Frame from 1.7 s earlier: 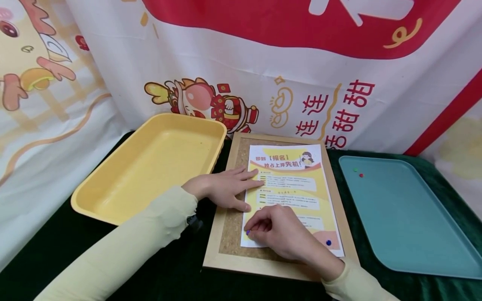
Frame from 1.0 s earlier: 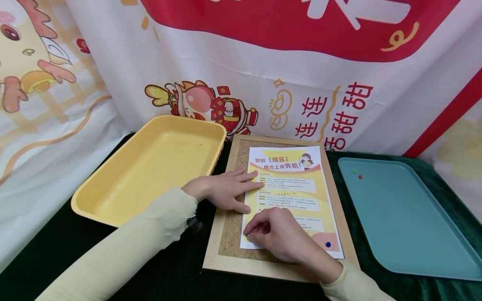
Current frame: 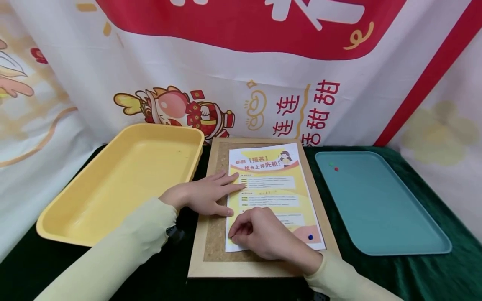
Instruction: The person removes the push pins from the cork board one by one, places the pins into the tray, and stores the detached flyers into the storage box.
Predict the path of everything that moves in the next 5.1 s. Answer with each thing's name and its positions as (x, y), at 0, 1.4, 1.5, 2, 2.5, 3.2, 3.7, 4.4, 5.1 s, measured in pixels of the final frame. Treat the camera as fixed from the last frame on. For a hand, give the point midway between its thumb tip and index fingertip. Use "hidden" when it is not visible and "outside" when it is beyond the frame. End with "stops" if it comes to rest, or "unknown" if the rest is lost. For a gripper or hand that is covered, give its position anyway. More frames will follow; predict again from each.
purple push pin: hidden hidden hidden hidden hidden (257, 199) (270, 188) (296, 171) hidden
right hand: (230, 237) (231, 237) (231, 237) (233, 231) (239, 219) (251, 200) (264, 186) (290, 171) (309, 165)

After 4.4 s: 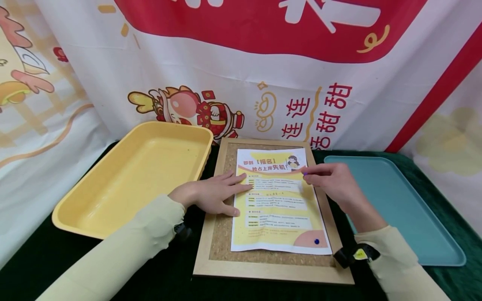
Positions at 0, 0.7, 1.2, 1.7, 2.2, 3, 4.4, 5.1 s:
purple push pin: (304, 174) hidden hidden hidden hidden hidden hidden (346, 179)
right hand: (298, 173) (317, 169) (329, 167) (338, 166) (345, 167) (347, 173) (346, 178) (345, 171)

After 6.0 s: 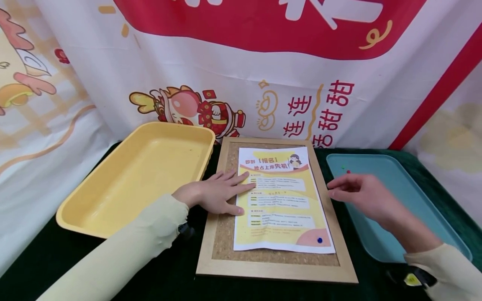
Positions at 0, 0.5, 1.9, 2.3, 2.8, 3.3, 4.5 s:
right hand: (324, 189) (319, 210) (315, 238) (315, 239) (314, 239) (315, 239) (314, 210)

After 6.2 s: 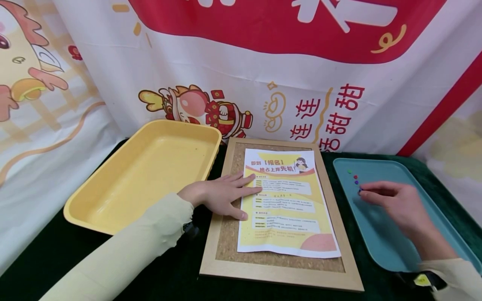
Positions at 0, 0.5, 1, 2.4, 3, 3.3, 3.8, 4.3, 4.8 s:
right hand: (355, 187) (360, 190) (359, 193) (360, 191) (360, 190) (361, 187) (324, 161) (310, 158) (312, 166)

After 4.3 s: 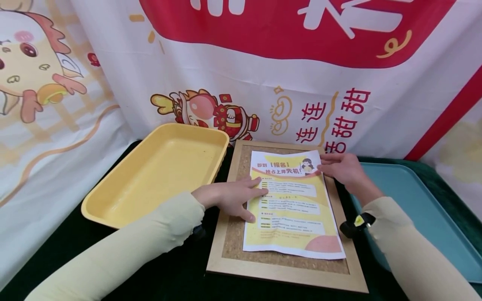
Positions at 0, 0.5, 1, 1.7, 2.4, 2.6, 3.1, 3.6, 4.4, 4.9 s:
yellow and white flyer: (290, 201) (290, 200) (291, 194) (291, 171) (284, 164) (279, 163) (267, 158) (241, 156) (199, 157) (175, 166)
right hand: (315, 161) (318, 169) (321, 168) (327, 156) (319, 149) (315, 148) (304, 141) (281, 142) (242, 145) (223, 147)

